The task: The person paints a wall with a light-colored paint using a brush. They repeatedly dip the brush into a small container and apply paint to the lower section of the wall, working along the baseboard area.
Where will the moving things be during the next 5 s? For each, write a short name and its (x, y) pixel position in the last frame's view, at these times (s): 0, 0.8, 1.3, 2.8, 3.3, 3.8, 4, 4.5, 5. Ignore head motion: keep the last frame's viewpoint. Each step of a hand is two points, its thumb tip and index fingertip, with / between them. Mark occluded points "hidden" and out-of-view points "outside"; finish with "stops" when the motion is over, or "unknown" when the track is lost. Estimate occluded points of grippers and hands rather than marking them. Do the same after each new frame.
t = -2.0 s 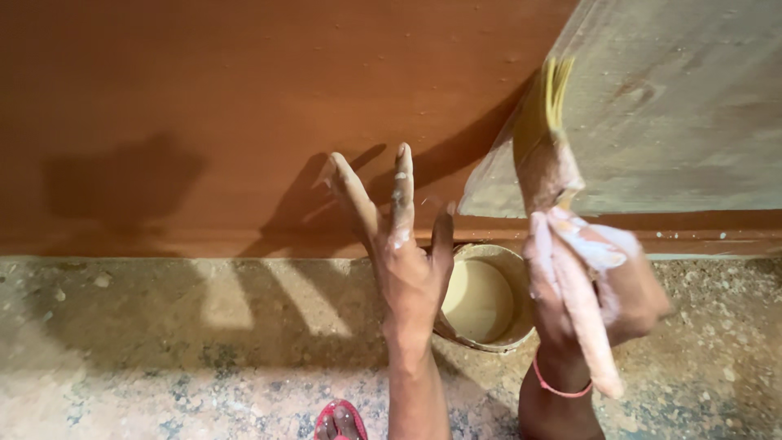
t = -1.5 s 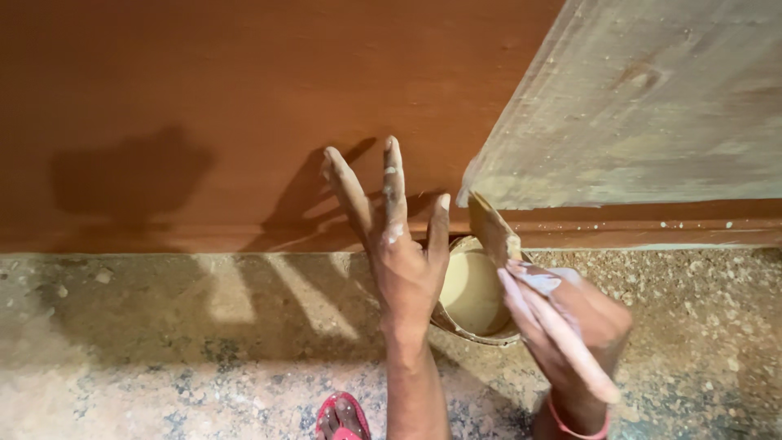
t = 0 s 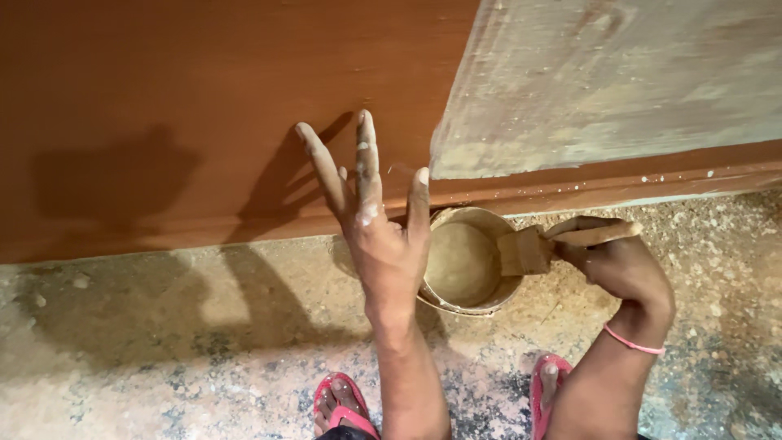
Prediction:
wooden-handled paintbrush: (552, 246) (542, 246) (578, 236) (654, 195) (760, 35) (646, 50) (597, 104) (732, 73) (577, 138)
left hand: (425, 169)/(363, 123) (426, 171)/(367, 119) (426, 171)/(366, 118) (415, 173)/(349, 128) (402, 177)/(333, 148) (409, 175)/(342, 131) (410, 174)/(344, 131) (415, 174)/(345, 137) (418, 173)/(348, 131)
right hand: (556, 249)/(551, 239) (539, 211)/(540, 237) (604, 196)/(603, 214) (695, 237)/(711, 227) (714, 88)/(729, 85) (606, 103)/(681, 132) (568, 144)/(643, 164) (674, 137)/(743, 144) (579, 174)/(631, 177)

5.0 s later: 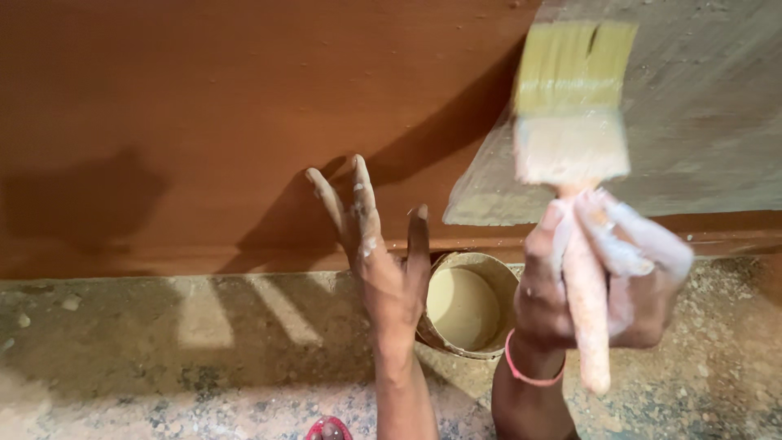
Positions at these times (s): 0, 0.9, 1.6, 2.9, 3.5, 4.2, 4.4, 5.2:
wooden-handled paintbrush: (574, 186) (543, 206) (522, 245) (516, 267) (697, 138) (529, 247) (525, 249) (577, 187)
left hand: (420, 207)/(357, 165) (425, 209)/(370, 158) (414, 206)/(361, 162) (417, 202)/(372, 161) (421, 210)/(379, 162) (421, 204)/(380, 163) (420, 202)/(376, 161) (416, 204)/(374, 159)
right hand: (576, 220)/(624, 226) (527, 225)/(554, 219) (510, 242)/(517, 247) (509, 269)/(520, 262) (570, 158)/(589, 155) (513, 259)/(528, 251) (518, 249)/(526, 246) (534, 214)/(550, 208)

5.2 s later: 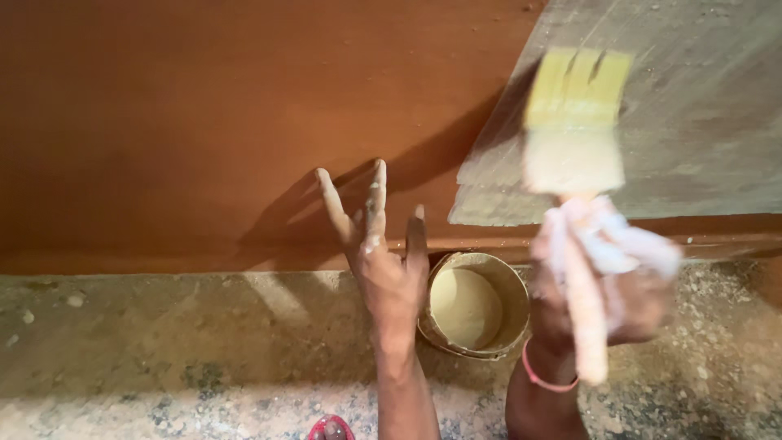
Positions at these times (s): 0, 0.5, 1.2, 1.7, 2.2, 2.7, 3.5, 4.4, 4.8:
wooden-handled paintbrush: (577, 196) (493, 259) (481, 261) (488, 273) (582, 244) (496, 247) (595, 203) (742, 177) (621, 165)
left hand: (417, 208)/(375, 162) (404, 206)/(330, 172) (404, 213)/(318, 181) (406, 216)/(330, 179) (406, 217)/(330, 180) (401, 217)/(332, 180) (398, 217)/(333, 180) (401, 224)/(342, 185) (400, 225)/(340, 185)
right hand: (534, 221)/(550, 216) (478, 274)/(485, 265) (469, 259)/(473, 251) (482, 270)/(488, 259) (552, 264)/(567, 253) (486, 237)/(491, 234) (545, 225)/(550, 220) (612, 266)/(613, 188) (578, 297)/(579, 210)

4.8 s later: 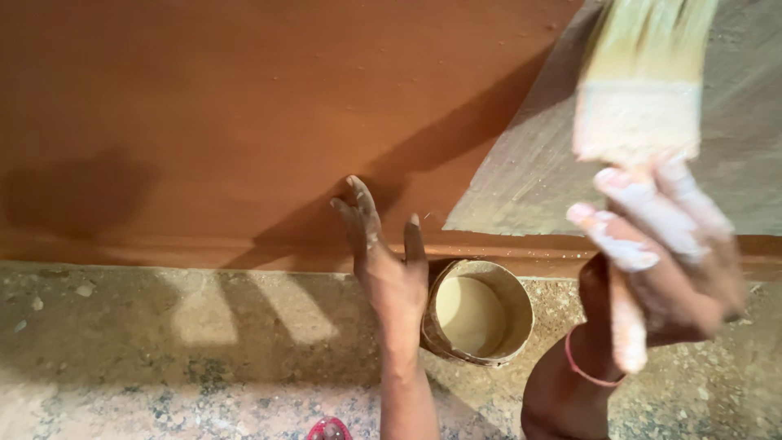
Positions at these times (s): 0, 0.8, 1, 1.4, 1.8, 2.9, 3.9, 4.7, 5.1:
wooden-handled paintbrush: (635, 159) (547, 311) (519, 311) (497, 301) (467, 311) (573, 344) (451, 321) (454, 319) (476, 324)
small paint bucket: (479, 310) (479, 310) (479, 310) (479, 310) (479, 310) (501, 315) (375, 321) (361, 314) (360, 316)
left hand: (414, 220)/(356, 179) (414, 225)/(362, 185) (417, 250)/(360, 211) (407, 261)/(352, 229) (357, 273)/(314, 242) (473, 311)/(460, 318) (381, 286)/(376, 300) (292, 328)/(283, 331) (289, 301)/(286, 317)
right hand: (591, 286)/(593, 203) (546, 329)/(527, 305) (523, 327)/(507, 310) (505, 311)/(493, 297) (465, 301)/(473, 307) (586, 340)/(585, 336) (469, 313)/(467, 311) (462, 308)/(470, 312) (487, 313)/(498, 313)

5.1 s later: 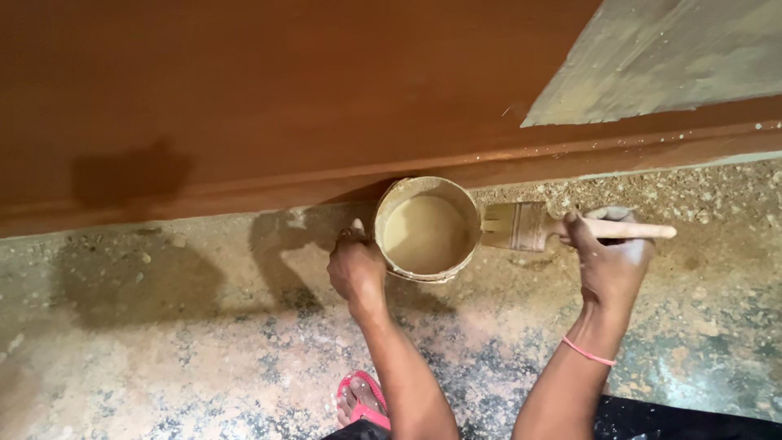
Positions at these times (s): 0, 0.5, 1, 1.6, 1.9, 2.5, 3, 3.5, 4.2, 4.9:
wooden-handled paintbrush: (560, 227) (516, 233) (505, 234) (548, 224) (519, 228) (555, 223) (579, 212) (564, 219) (553, 188) (560, 197)
left hand: (359, 222)/(359, 238) (377, 204)/(368, 198) (410, 197)/(392, 174) (403, 194)/(392, 168) (404, 195)/(393, 171) (404, 194)/(390, 170) (417, 194)/(399, 169) (433, 193)/(416, 166) (447, 188)/(439, 160) (456, 187)/(446, 159)
right hand: (572, 215)/(587, 213) (535, 203)/(532, 217) (516, 227)/(515, 222) (549, 218)/(554, 214) (530, 223)/(528, 218) (553, 219)/(562, 215) (604, 214)/(608, 210) (606, 213)/(573, 216) (594, 201)/(562, 190) (588, 203)/(563, 203)

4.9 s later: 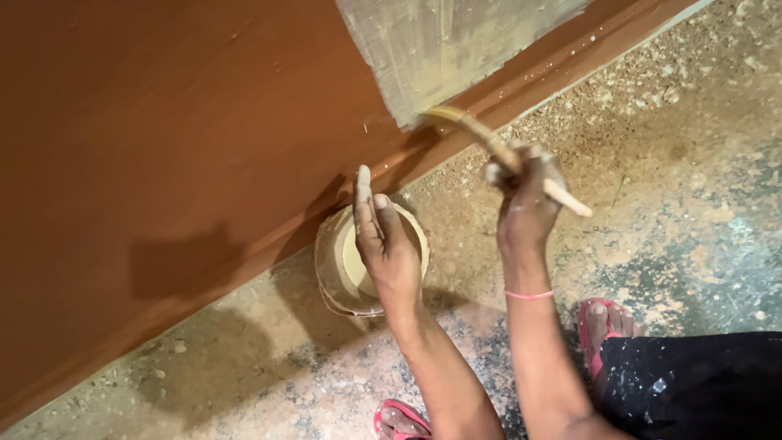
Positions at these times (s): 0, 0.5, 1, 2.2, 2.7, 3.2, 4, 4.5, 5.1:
wooden-handled paintbrush: (503, 153) (500, 156) (509, 152) (575, 122) (472, 190) (533, 133) (616, 99) (505, 169) (498, 172)
right hand: (536, 147)/(510, 158) (526, 150)/(507, 161) (538, 144)/(515, 157) (593, 131)/(569, 130) (501, 181)/(484, 183) (561, 137)/(533, 139) (629, 118)/(604, 103) (537, 156)/(507, 161) (525, 160)/(501, 167)

